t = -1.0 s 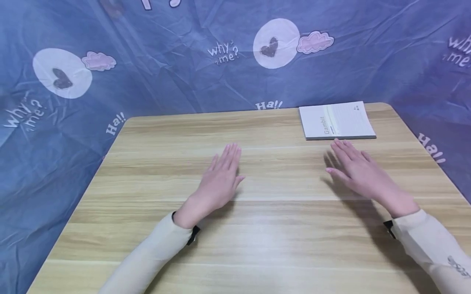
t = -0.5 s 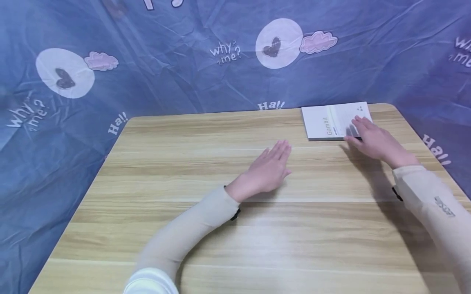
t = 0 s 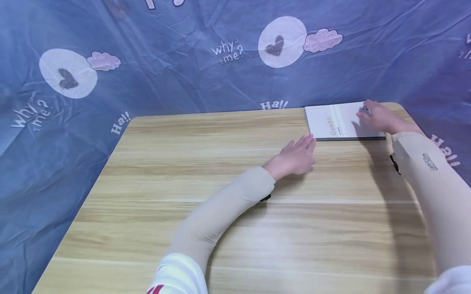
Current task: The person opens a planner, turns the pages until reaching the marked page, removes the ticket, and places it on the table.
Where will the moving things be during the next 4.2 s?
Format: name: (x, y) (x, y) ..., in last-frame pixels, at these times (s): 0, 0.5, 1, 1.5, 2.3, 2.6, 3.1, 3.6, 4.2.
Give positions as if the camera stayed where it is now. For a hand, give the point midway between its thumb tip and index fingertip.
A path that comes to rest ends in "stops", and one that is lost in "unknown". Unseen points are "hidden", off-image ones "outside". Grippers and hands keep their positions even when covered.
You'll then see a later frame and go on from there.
white Gambit notebook: (343, 121) (342, 122) (342, 123) (340, 127) (330, 136) (325, 139) (316, 145) (307, 150) (293, 156)
left hand: (323, 149) (329, 146) (328, 147) (322, 148) (307, 153) (302, 154) (289, 153) unknown
right hand: (369, 107) (368, 109) (368, 111) (368, 117) (364, 130) (363, 135) (359, 149) (350, 163) (334, 184)

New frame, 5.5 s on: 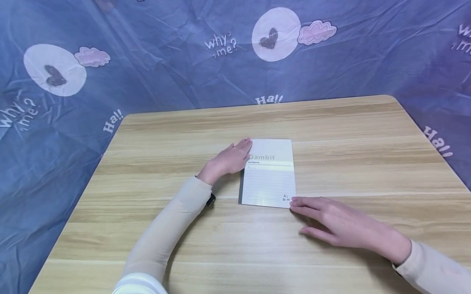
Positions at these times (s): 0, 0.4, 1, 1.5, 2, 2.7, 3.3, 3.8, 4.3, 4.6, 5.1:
white Gambit notebook: (268, 172) (268, 173) (268, 172) (268, 172) (268, 172) (264, 168) (251, 169) (244, 169) stops
left hand: (255, 148) (255, 148) (250, 167) (250, 191) unknown
right hand: (302, 221) (302, 222) (302, 187) (297, 144) (293, 138) (278, 115) (244, 156) (245, 175) (247, 175) (255, 162) (275, 140)

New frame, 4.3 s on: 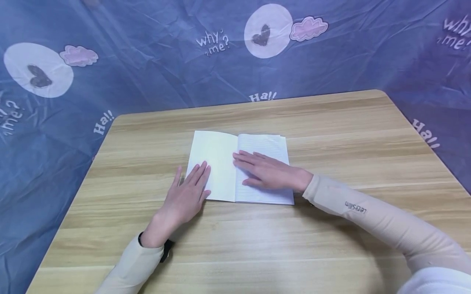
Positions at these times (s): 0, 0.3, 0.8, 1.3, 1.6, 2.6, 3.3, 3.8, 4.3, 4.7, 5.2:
right hand: (243, 173) (251, 160) (270, 137) (272, 138) (274, 134) (274, 143) (235, 167) (233, 173) (234, 174) (247, 161) (271, 140)

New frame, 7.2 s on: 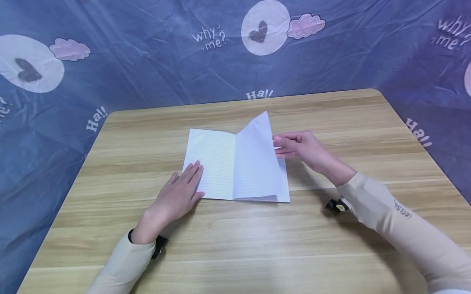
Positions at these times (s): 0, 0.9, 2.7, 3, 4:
left hand: (205, 181) (196, 162) unknown
right hand: (280, 140) (231, 170) (268, 137) (267, 138) (283, 140)

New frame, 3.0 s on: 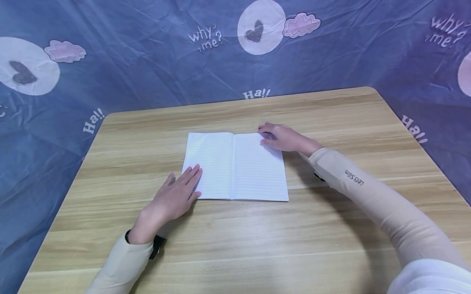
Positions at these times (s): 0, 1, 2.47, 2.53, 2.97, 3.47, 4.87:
pink paper ticket: hidden hidden (252, 154) (252, 154) (252, 154) (252, 154) (253, 164)
right hand: (265, 137) (281, 139) (231, 167) (229, 169) unknown

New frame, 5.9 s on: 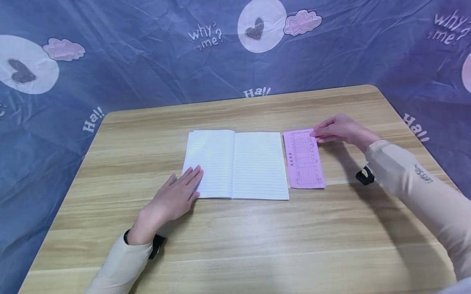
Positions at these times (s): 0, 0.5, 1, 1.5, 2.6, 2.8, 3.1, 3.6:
white Gambit notebook: (234, 164) (234, 164) (234, 164) (234, 164) (235, 163) (236, 162) (241, 159) (260, 161)
right hand: (318, 133) (323, 134) (320, 139) (284, 188) (284, 190) (284, 190) (282, 185) (268, 134)

